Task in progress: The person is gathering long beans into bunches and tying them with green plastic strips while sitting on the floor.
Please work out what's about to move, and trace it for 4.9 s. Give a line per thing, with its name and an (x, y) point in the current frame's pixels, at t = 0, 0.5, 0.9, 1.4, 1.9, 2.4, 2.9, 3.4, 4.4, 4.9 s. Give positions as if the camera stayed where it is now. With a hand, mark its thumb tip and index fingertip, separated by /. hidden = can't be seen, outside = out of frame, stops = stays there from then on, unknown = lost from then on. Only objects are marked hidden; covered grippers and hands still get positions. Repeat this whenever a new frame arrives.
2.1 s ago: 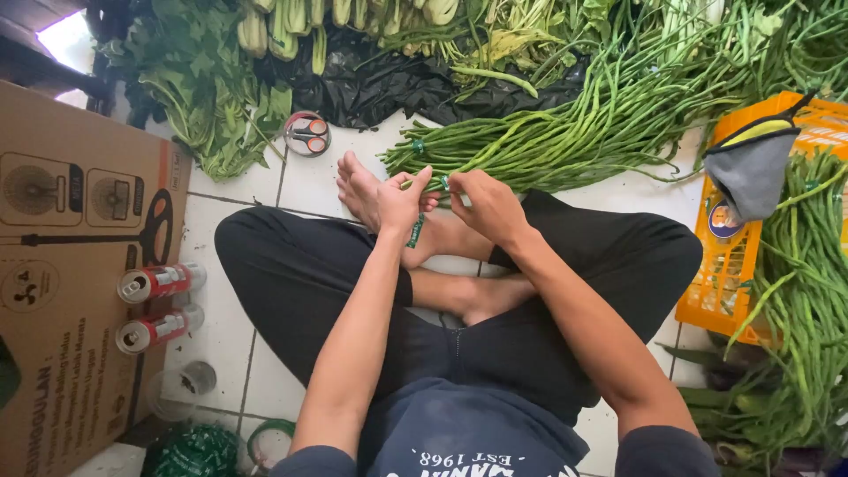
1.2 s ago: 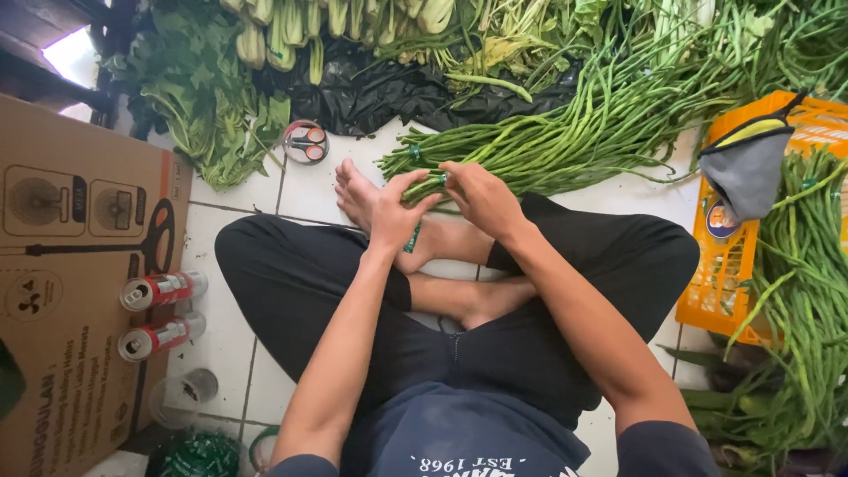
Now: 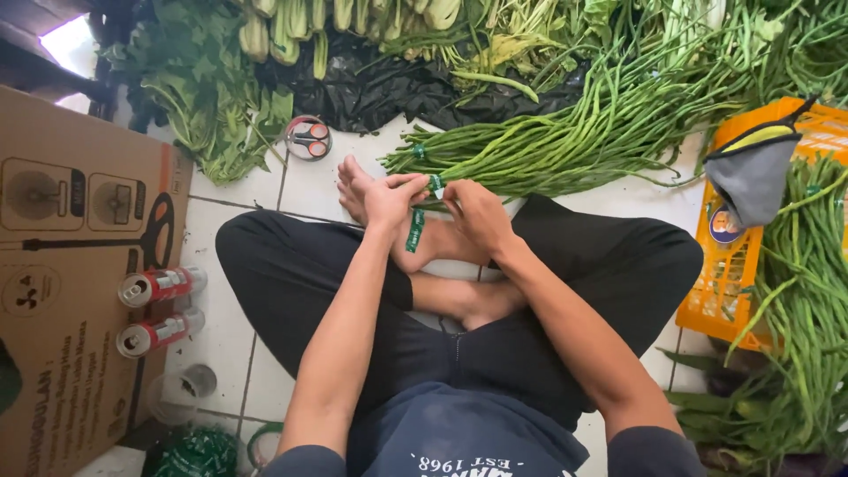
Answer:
green printed tape strip: (435, 184) (437, 185) (442, 180) (435, 197) (432, 203) (435, 212) (419, 215) (415, 220) stops
left hand: (419, 175)/(356, 162) (434, 184)/(428, 170) (429, 189)/(439, 188) (420, 175)/(414, 169) (418, 179)/(420, 167) (427, 219)/(427, 215) (415, 237)/(410, 229) (413, 245)/(410, 235) (410, 243)/(401, 240) (409, 244)/(396, 241)
right hand: (445, 202)/(447, 194) (446, 200)/(446, 192) (453, 196)/(451, 187) (445, 212)/(447, 210) (458, 216)/(456, 204) (452, 211)/(455, 199) (436, 206)/(434, 188) (426, 208)/(425, 191) (422, 210)/(424, 197) (420, 210)/(421, 198)

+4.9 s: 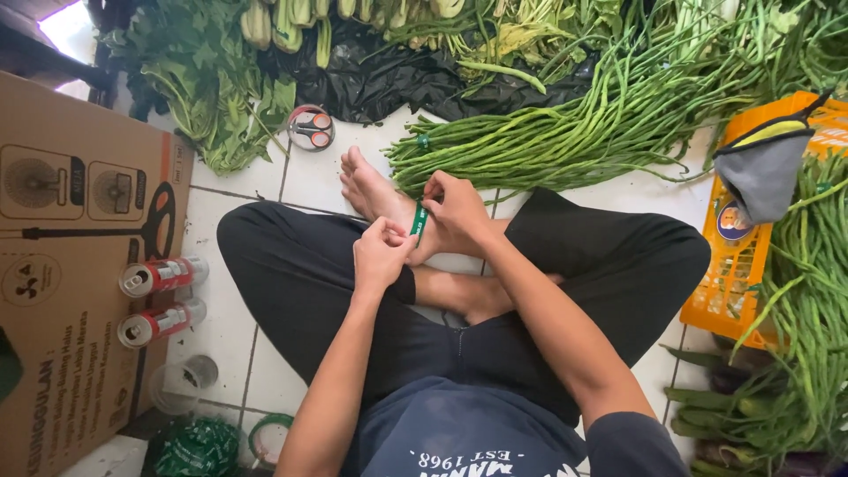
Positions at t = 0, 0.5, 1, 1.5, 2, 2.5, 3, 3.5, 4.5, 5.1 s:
green printed tape strip: (423, 143) (423, 143) (425, 143) (445, 155) (445, 166) (437, 164) (436, 164) (434, 165) (437, 168) (438, 183)
bunch of long beans: (568, 129) (568, 129) (568, 126) (577, 136) (581, 141) (576, 141) (577, 142) (577, 139) (580, 143) (583, 143)
left hand: (416, 241)/(402, 237) (414, 242)/(402, 237) (414, 246)/(407, 234) (429, 199)/(402, 171) (438, 179)/(433, 163) (426, 175)/(420, 160) (426, 176)/(420, 162) (421, 172)/(416, 160) (427, 168)/(417, 163) (422, 162)/(404, 166)
right hand: (426, 206)/(427, 194) (430, 202)/(429, 192) (441, 146)/(436, 126) (453, 160)/(453, 147) (456, 167)/(455, 154) (453, 162)/(439, 142) (447, 155)/(441, 148) (447, 169)/(442, 161) (445, 174)/(438, 157) (442, 184)/(438, 176)

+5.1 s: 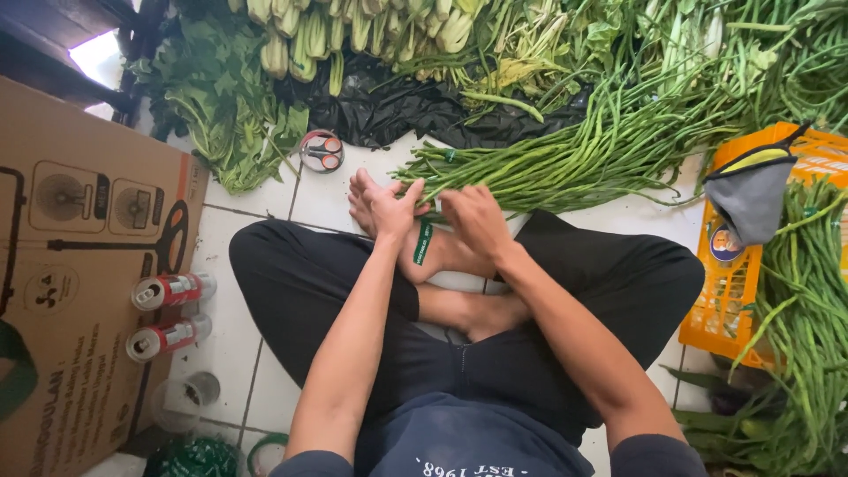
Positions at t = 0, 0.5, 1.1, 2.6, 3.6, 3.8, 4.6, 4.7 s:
green printed tape strip: (437, 203) (449, 204) (440, 228) (419, 240) (419, 254) stops
green printed tape strip: (449, 155) (449, 155) (449, 155) (449, 155) (449, 155) (444, 160) (470, 177) (473, 181)
left hand: (423, 183)/(406, 186) (429, 193)/(415, 184) (426, 245)/(428, 236) (414, 264)/(404, 264) (441, 215)/(432, 198) (442, 213)/(433, 201) (449, 206)/(432, 190) (464, 226)/(440, 183)
right hand: (442, 204)/(438, 197) (460, 224)/(458, 201) (455, 224)/(455, 195) (428, 223)/(429, 195) (446, 211)/(458, 194) (460, 168)/(459, 159) (473, 188)/(474, 176) (476, 192)/(476, 183)

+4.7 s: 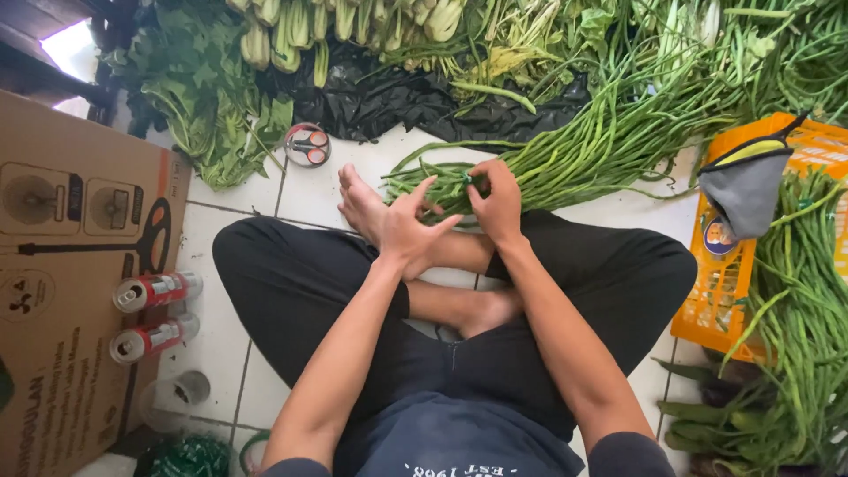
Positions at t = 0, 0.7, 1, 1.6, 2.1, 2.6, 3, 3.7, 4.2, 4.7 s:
green printed tape strip: (468, 176) (463, 186) (464, 192) (462, 194) (455, 185) (458, 181) stops
left hand: (459, 222)/(434, 178) (452, 207)/(459, 187) (450, 212)/(462, 206) (448, 206)/(462, 204) (444, 196)/(449, 186) (451, 194)/(440, 167) (437, 177)/(429, 181) stops
right hand: (471, 185)/(471, 176) (461, 200)/(468, 190) (463, 199)/(475, 193) (463, 200)/(461, 183) (459, 199)/(461, 174) (466, 183)/(461, 177) (464, 188)/(466, 156) (460, 190)/(464, 163) (463, 181)/(458, 162) (461, 176)/(456, 165)

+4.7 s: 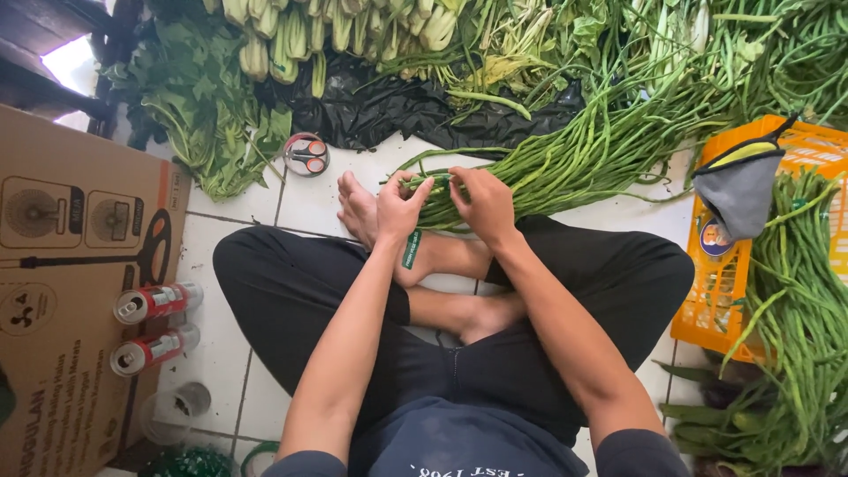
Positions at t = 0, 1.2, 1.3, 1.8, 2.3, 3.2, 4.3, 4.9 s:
left hand: (430, 183)/(421, 183) (434, 189)/(429, 178) (439, 187)/(433, 175) (450, 185)/(457, 177) (451, 180)/(445, 172) (459, 180)/(458, 172) (448, 186)/(443, 177) (447, 187)/(448, 177)
right hand: (454, 181)/(449, 170) (454, 200)/(454, 184) (455, 196)/(454, 184) (463, 192)/(465, 191) (450, 201)/(455, 203) (436, 197)/(436, 202) (415, 246)/(421, 244) (470, 161)/(470, 147)

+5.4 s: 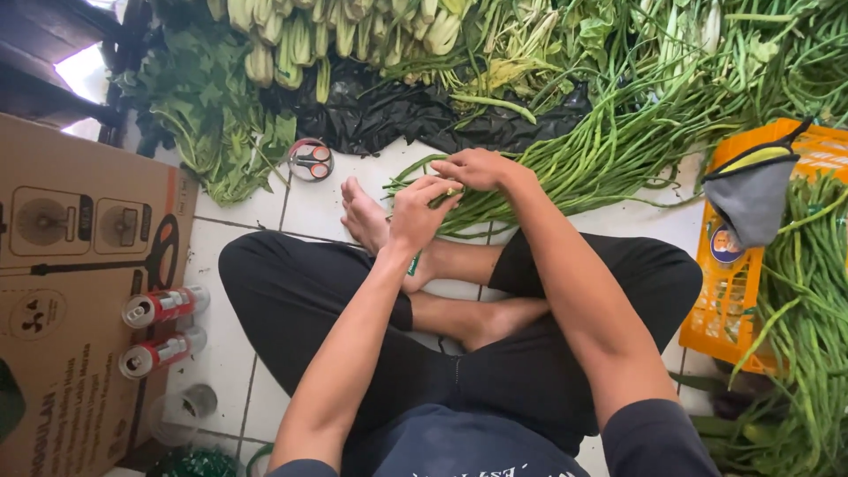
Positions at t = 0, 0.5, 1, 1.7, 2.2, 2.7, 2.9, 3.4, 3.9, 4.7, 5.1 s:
green printed tape strip: (450, 184) (455, 188) (460, 192) (461, 193) (459, 198) (459, 200) (461, 203) (464, 206) (463, 204) (454, 179) (453, 184)
left hand: (458, 197)/(462, 189) (457, 201)/(464, 192) (456, 207)/(463, 204) (451, 205)/(461, 202) (449, 213)/(462, 212) (451, 213)/(464, 214) (455, 218)/(470, 218) (457, 223)/(467, 227) (460, 229)/(465, 225) (442, 199)/(450, 197) (444, 201)/(447, 198)
right hand: (433, 167)/(442, 183) (443, 178)/(440, 177) (446, 181)/(450, 181) (448, 184)/(443, 177) (452, 193)/(440, 175) (449, 194)/(437, 178) (451, 200)/(441, 186) (455, 198)/(440, 185) (455, 194)/(437, 177) (458, 167)/(460, 138) (456, 172)/(462, 150)

